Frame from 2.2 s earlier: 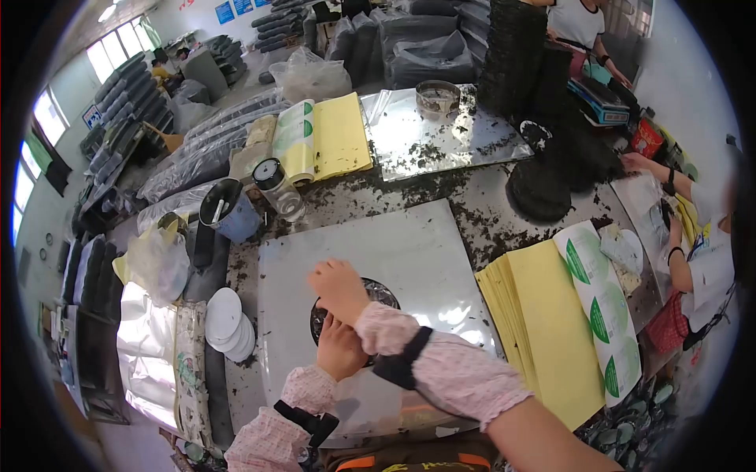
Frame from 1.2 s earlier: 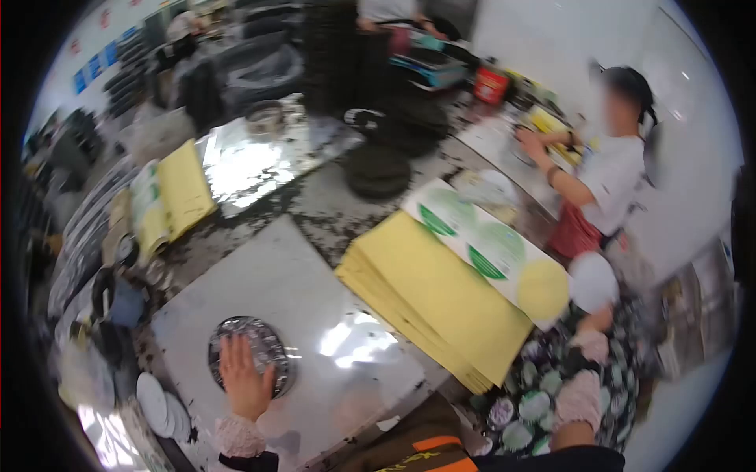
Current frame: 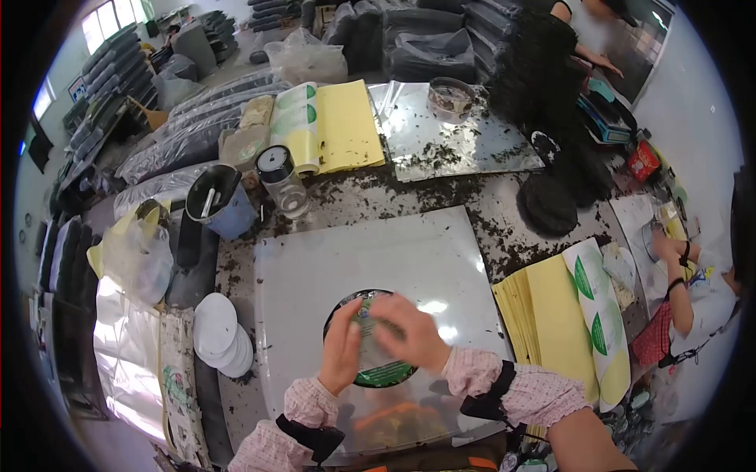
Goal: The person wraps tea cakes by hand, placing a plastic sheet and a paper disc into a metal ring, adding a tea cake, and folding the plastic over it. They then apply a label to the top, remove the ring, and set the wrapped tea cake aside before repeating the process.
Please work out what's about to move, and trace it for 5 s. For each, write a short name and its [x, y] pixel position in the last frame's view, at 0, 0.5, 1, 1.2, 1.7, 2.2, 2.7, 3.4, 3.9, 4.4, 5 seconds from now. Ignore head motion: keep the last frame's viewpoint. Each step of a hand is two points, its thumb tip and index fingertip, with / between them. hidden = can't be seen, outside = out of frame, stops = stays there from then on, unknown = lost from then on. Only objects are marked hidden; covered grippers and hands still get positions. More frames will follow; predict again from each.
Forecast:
metal ring mold: [372, 337] [396, 369] [402, 366] [399, 361] [378, 392] [369, 445] [375, 337] stops
plastic-wrapped tea cake: [372, 337] [379, 348] [280, 412] [246, 463] hidden hidden hidden hidden hidden hidden hidden
round green label: [376, 342] [397, 380] [273, 423] hidden hidden hidden hidden hidden hidden hidden hidden
clear plastic sheet: [372, 313] [372, 313] [372, 313] [372, 313] [380, 321] [383, 336] [379, 327] stops
dark round tea cake: [548, 202] [548, 202] [548, 202] [548, 202] [548, 202] [548, 202] [548, 202] [550, 201] [504, 219] [507, 219] [378, 335]
left hand: [372, 333]/[369, 306] [399, 394]/[396, 363] [239, 421]/[240, 408] [254, 466]/[255, 457] [294, 438]/[291, 432] [293, 432]/[292, 430] [299, 445]/[304, 442] [225, 348]/[223, 339] [226, 350]/[219, 343] [241, 353]/[243, 346] [372, 377]/[342, 324]
right hand: [375, 331]/[373, 302] [436, 344]/[428, 331] [443, 353]/[439, 339] [439, 361]/[439, 340] [407, 429]/[420, 414] [414, 468]/[418, 455] [415, 405]/[418, 381] [543, 230]/[564, 208] [489, 257]/[502, 221] [509, 236]/[518, 209] [395, 397]/[381, 357]

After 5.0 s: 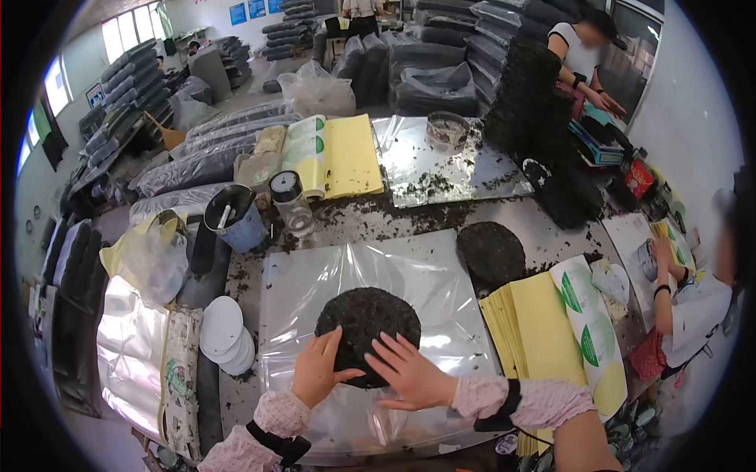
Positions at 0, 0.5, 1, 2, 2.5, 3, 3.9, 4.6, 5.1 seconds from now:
dark round tea cake: [491, 253] [491, 253] [491, 253] [388, 273] [369, 341] stops
left hand: [362, 375]/[337, 323] [356, 364]/[355, 312] [385, 362]/[382, 321] [303, 303]/[317, 286] [338, 330]/[341, 310] [375, 358]/[387, 321] [342, 422]/[333, 395] [337, 406]/[306, 383] [380, 368]/[370, 358]
right hand: [381, 391]/[369, 352] [377, 362]/[373, 310] [422, 275]/[436, 264] [421, 331]/[402, 304] [346, 370]/[344, 325] [359, 370]/[354, 336] [345, 367]/[346, 325] [485, 335]/[495, 320] [392, 358]/[423, 304]

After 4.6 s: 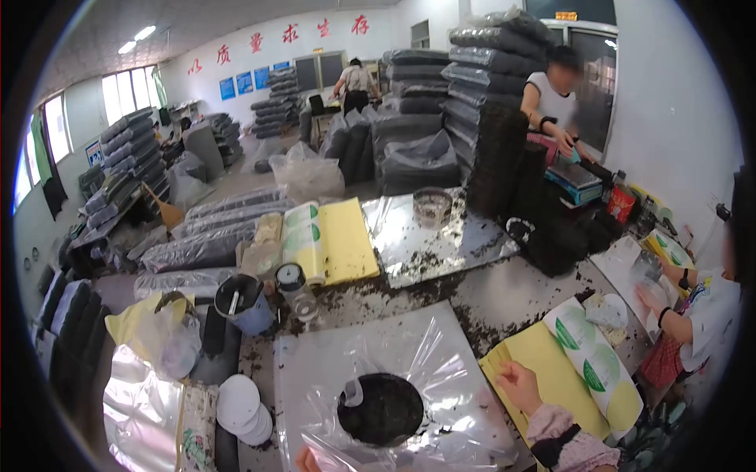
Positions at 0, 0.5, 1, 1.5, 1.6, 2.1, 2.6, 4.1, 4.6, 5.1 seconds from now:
metal ring mold: [380, 409] [380, 409] [380, 409] [380, 409] [380, 409] [380, 409] [380, 409] [380, 409] [378, 413] [420, 416]
clear plastic sheet: [387, 407] [387, 402] [381, 391] [384, 403] [384, 402] [381, 404] [382, 407] [382, 407] [377, 412] [387, 408]
round green label: [600, 367] [600, 367] [600, 367] [600, 367] [600, 367] [600, 367] [601, 366] [385, 403] [373, 411] [382, 407]
left hand: [356, 466]/[325, 448] [392, 429]/[382, 422] [382, 413]/[379, 394] [385, 412]/[376, 391] [382, 415]/[378, 397] [393, 416]/[380, 386] [401, 421]/[379, 386] [384, 403]/[382, 381] [413, 424]/[402, 399] [340, 408]/[329, 400]
right hand: [485, 388]/[494, 374] [401, 418]/[425, 371] [400, 421]/[393, 394] [394, 429]/[387, 416] [399, 428]/[394, 415] [390, 414]/[389, 408] [582, 382]/[584, 373] [367, 431]/[358, 398] [380, 381]/[379, 377] [447, 397]/[444, 385]

